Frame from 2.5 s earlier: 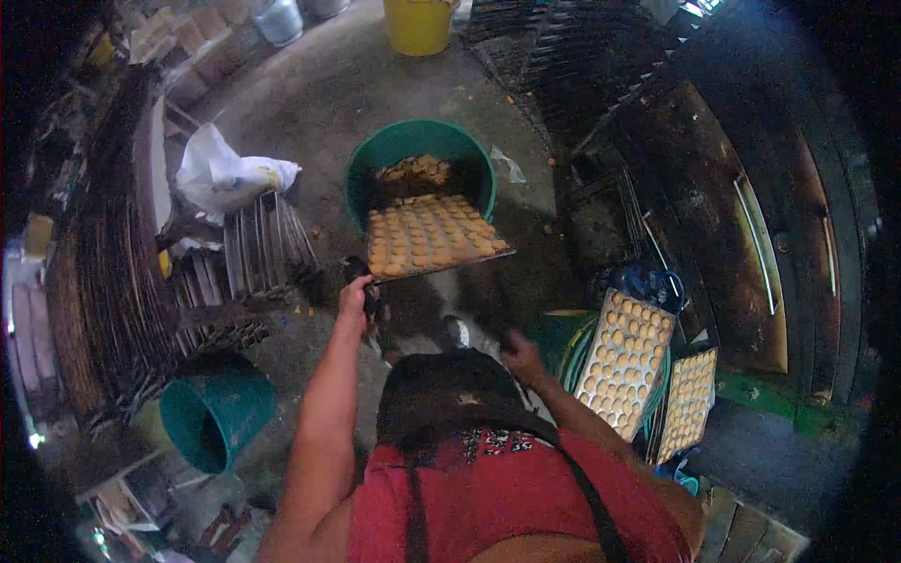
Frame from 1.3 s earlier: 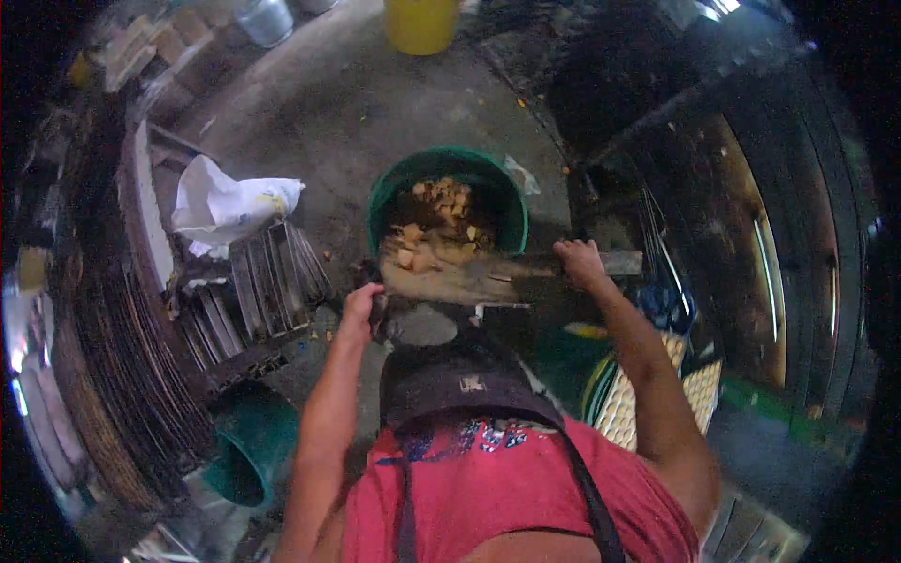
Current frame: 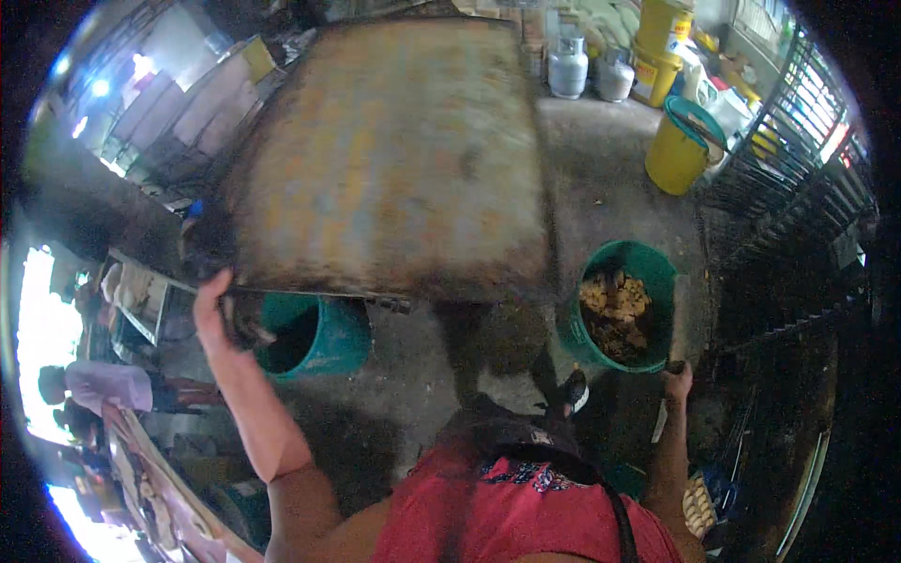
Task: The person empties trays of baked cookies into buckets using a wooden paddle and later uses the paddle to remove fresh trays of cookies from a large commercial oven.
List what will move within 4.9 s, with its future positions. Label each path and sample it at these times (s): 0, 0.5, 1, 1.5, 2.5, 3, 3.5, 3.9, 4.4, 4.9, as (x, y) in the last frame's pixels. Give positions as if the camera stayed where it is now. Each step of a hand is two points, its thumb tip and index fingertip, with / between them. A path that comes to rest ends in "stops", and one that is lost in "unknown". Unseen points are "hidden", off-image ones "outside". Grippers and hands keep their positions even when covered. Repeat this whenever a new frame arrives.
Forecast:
metal baking tray: (394, 162) (292, 143) hidden hidden hidden hidden hidden hidden hidden hidden
metal baking tray: (697, 504) (697, 504) (697, 504) (697, 504) (697, 504) (697, 504) (697, 504) (697, 504) (634, 509) (644, 530)
wooden paddle: (680, 345) (589, 360) (553, 333) (480, 337) (493, 312) (422, 301) (512, 268) (570, 503) outside outside
dark rag: (225, 281) (408, 311) (522, 326) (464, 317) (478, 285) (432, 296) (497, 250) (531, 376) (561, 505) outside
small round cookie: hidden hidden hidden (621, 389) (607, 296) hidden hidden hidden hidden hidden
left hand: (236, 263)/(238, 249) (184, 218)/(193, 218) (531, 328)/(515, 323) (462, 299)/(468, 306) (478, 286)/(478, 293) (425, 301)/(425, 305) (513, 249)/(512, 265) (542, 377)/(544, 378) (572, 511)/(566, 512) outside
right hand: (676, 369)/(687, 358) (584, 400)/(608, 382) (557, 378)/(577, 354) (619, 386)/(623, 386) (617, 304)/(627, 295) (557, 313)/(572, 316) (482, 318)/(523, 300) (532, 495)/(551, 507) outside outside

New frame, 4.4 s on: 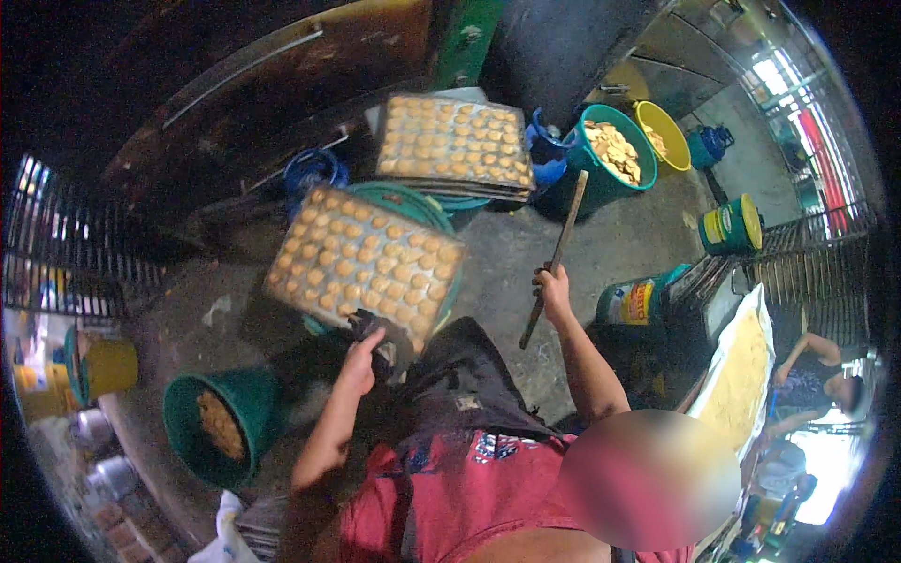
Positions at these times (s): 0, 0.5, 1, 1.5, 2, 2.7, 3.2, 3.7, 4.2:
metal baking tray: (366, 267) (374, 249) (354, 265) (354, 265) (354, 265) (354, 265) (354, 265) hidden hidden
metal baking tray: (453, 142) (453, 142) (453, 149) (445, 146) (409, 183) (275, 426) (329, 321) (361, 270) (355, 259)
metal baking tray: hidden hidden hidden (459, 142) (459, 142) (459, 142) (459, 142) (459, 142) (444, 167)
wooden paddle: (555, 259) (541, 198) (518, 190) (518, 194) (518, 189) (328, 336) (411, 270) (459, 177) (497, 109)
dark rag: (383, 345) (471, 278) (500, 238) (490, 215) (419, 287) (346, 527) (360, 422) (389, 364) (510, 248)
left hand: (381, 334)/(390, 332) (472, 265)/(473, 267) (502, 223)/(503, 230) (496, 214)/(492, 215) (428, 281)/(422, 277) (357, 524)/(343, 516) (375, 418)/(365, 409) (411, 365)/(403, 372) (513, 249)/(510, 238)
right hand: (541, 271)/(542, 268) (529, 206)/(529, 206) (525, 208)/(532, 206) (519, 215)/(519, 209) (513, 189)/(506, 187) (372, 379)/(359, 366) (429, 305)/(419, 284) (476, 215)/(478, 201) (521, 129)/(520, 118)

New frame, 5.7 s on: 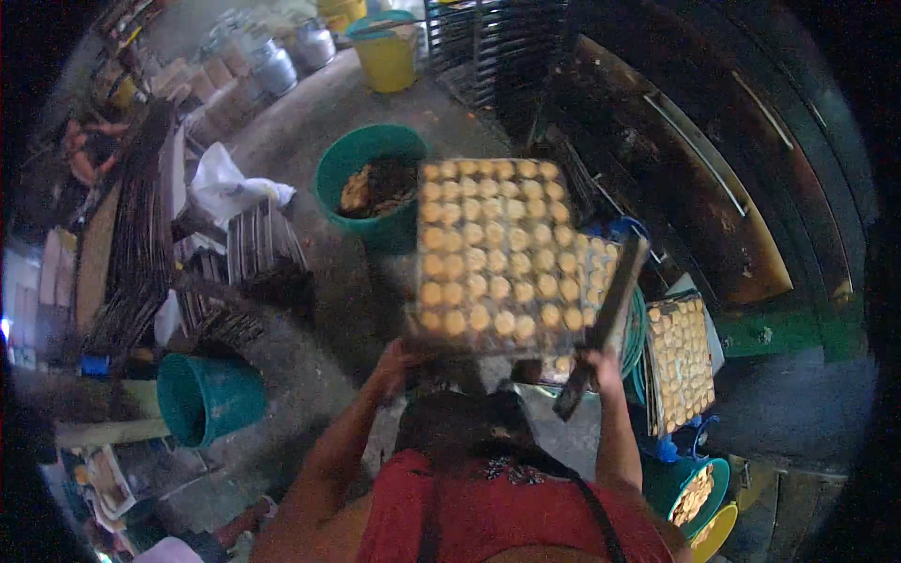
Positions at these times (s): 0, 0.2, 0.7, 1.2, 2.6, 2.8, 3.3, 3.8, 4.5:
metal baking tray: (498, 253) (417, 235) (373, 218) (368, 205) (357, 196) (362, 200) (247, 185) (113, 264) (92, 294)
wooden paddle: (605, 321) (520, 255) (478, 151) (376, 242) (420, 178) (424, 179) (446, 171) (374, 200) (356, 206)
dark rag: (405, 345) (353, 328) (317, 256) (311, 226) (295, 199) (297, 200) (165, 245) (79, 364) (252, 373)
left hand: (424, 361)/(426, 343) (366, 330)/(364, 320) (322, 252)/(326, 256) (317, 227)/(322, 232) (300, 195)/(302, 201) (302, 197)/(305, 203) (176, 239)/(178, 238) (70, 361)/(74, 360) (250, 367)/(255, 371)
right hand: (583, 354)/(583, 338) (514, 286)/(509, 282) (441, 210)/(441, 206) (379, 262)/(392, 253) (428, 172)/(426, 162) (430, 168)/(433, 161) (447, 179)/(453, 172) (375, 220)/(381, 210) (372, 223)/(378, 207)

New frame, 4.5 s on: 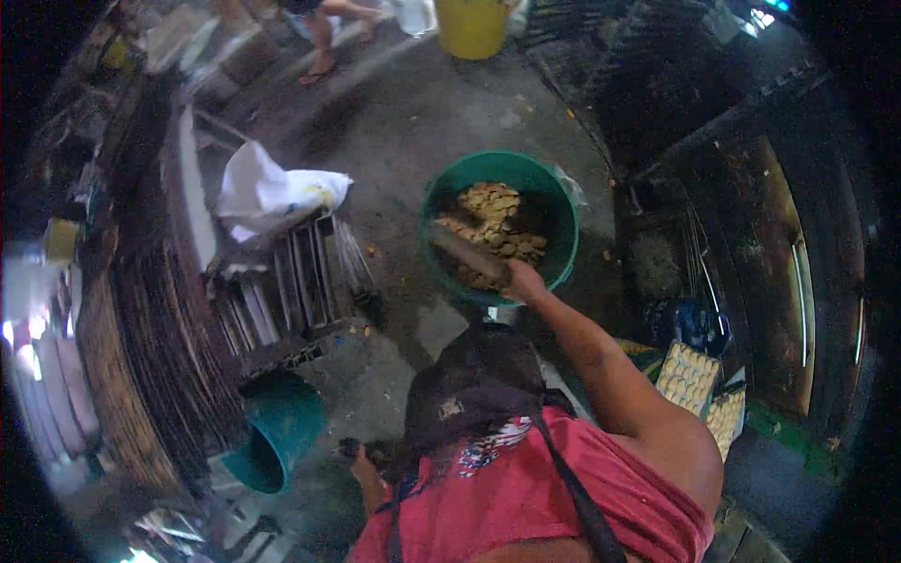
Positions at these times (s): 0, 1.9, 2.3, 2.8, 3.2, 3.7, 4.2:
dark rag: (355, 450) (614, 437) (676, 522) (671, 481) (664, 525) outside outside
long steel oven door: hidden hidden (751, 545) (751, 545) (751, 545) (751, 545) outside
left hand: (352, 447)/(356, 446) (604, 450)/(603, 437) (670, 525)/(674, 520) (669, 489)/(669, 480) (661, 529)/(658, 526) outside outside
right hand: (506, 292)/(510, 266) (550, 529)/(553, 528) (517, 524)/(516, 524) outside outside outside outside

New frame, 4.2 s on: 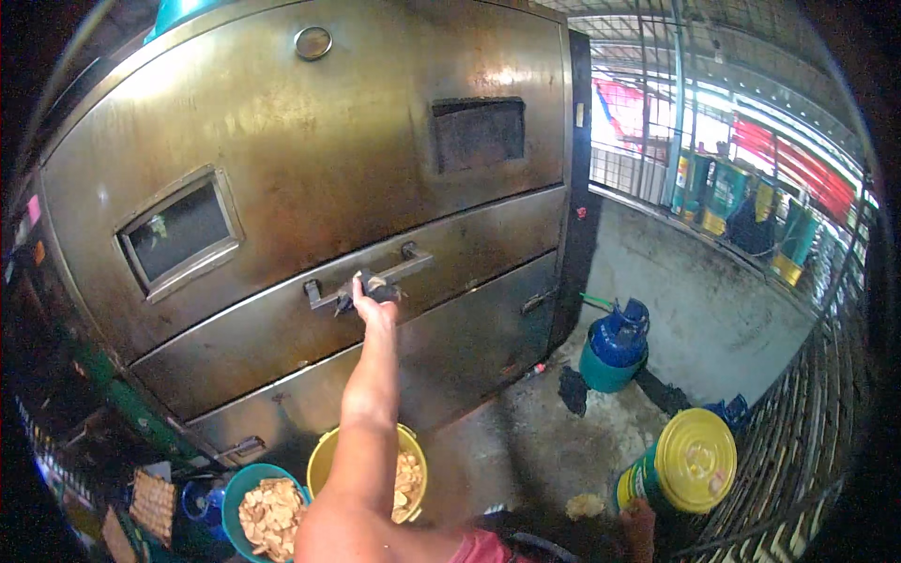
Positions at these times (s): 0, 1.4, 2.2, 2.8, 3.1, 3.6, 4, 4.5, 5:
dark rag: (369, 291) (431, 427) (496, 511) outside (578, 558) (579, 501) (626, 496) (586, 495) (613, 497)
long steel oven door: (363, 293) (392, 371) (420, 355) stops
left hand: (356, 277)/(366, 275) (413, 426)/(426, 419) (605, 551)/(608, 544) outside/(542, 561) (573, 548)/(580, 547) (572, 494)/(573, 498) (615, 487)/(618, 496) (581, 476)/(582, 485) (606, 482)/(608, 487)
right hand: (617, 518)/(627, 517) (570, 401)/(570, 405) (541, 395)/(534, 393) (603, 414)/(602, 416) (599, 276)/(600, 281) (571, 143)/(567, 140) (568, 139)/(564, 134) (571, 136)/(567, 129) (579, 132)/(574, 124)

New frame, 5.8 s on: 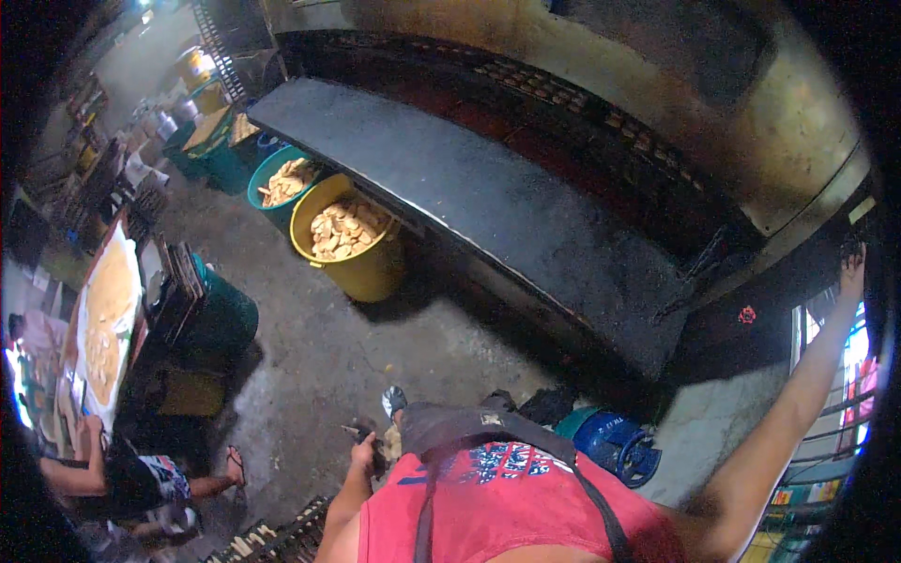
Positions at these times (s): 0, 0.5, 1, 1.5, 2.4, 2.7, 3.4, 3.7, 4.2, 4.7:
dark rag: (363, 441) (362, 438) (360, 440) (337, 438) (212, 280) (178, 259) (154, 218) (154, 242) (141, 218) (134, 199)
left hand: (369, 436)/(371, 442) (376, 434)/(378, 438) (373, 433)/(375, 439) (339, 427)/(346, 434) (217, 276)/(212, 289) (185, 254)/(184, 257) (160, 215)/(161, 219) (158, 229)/(161, 236) (140, 214)/(142, 220) (136, 194)/(136, 200)
right hand: (847, 256)/(856, 237) (849, 260)/(858, 241) (844, 258)/(852, 242) (844, 207)/(848, 200) (252, 201)/(254, 198) (217, 175)/(215, 174) (255, 196)/(258, 198) (217, 169)/(218, 172) (189, 161)/(190, 163) (185, 162)/(188, 163)

